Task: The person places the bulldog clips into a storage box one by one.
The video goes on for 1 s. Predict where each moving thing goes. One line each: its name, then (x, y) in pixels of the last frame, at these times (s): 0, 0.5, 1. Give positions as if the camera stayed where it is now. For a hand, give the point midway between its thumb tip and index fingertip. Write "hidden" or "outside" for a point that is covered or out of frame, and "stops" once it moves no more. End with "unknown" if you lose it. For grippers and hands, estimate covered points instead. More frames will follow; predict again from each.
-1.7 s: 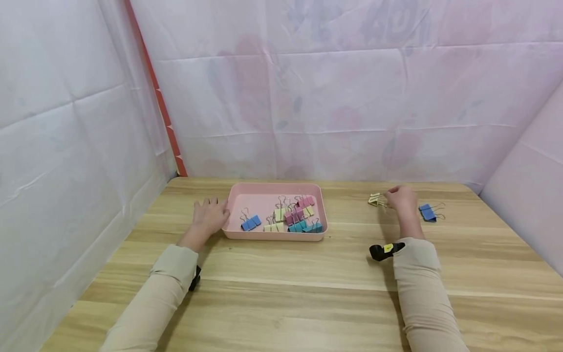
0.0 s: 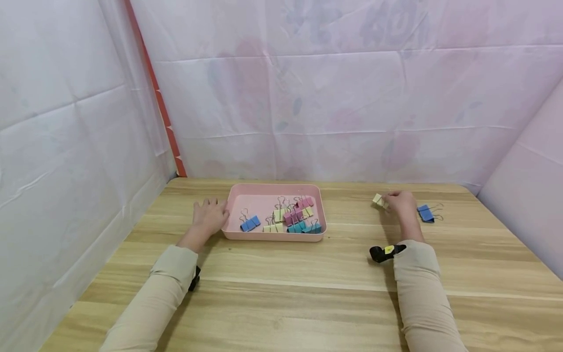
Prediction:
yellow bulldog clip: (379, 200) (374, 192) (369, 182)
right hand: (397, 198) (391, 189) (388, 179)

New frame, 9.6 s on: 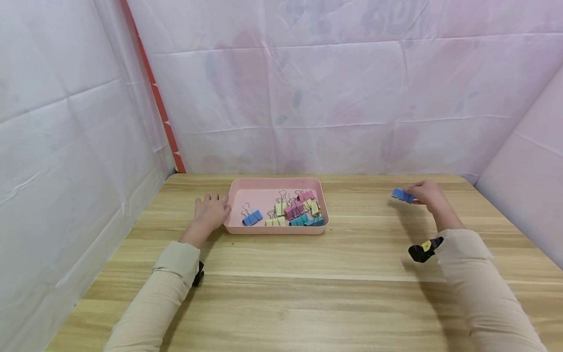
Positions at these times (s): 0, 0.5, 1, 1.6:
blue bulldog clip: (403, 196) (392, 193) (381, 191) hidden

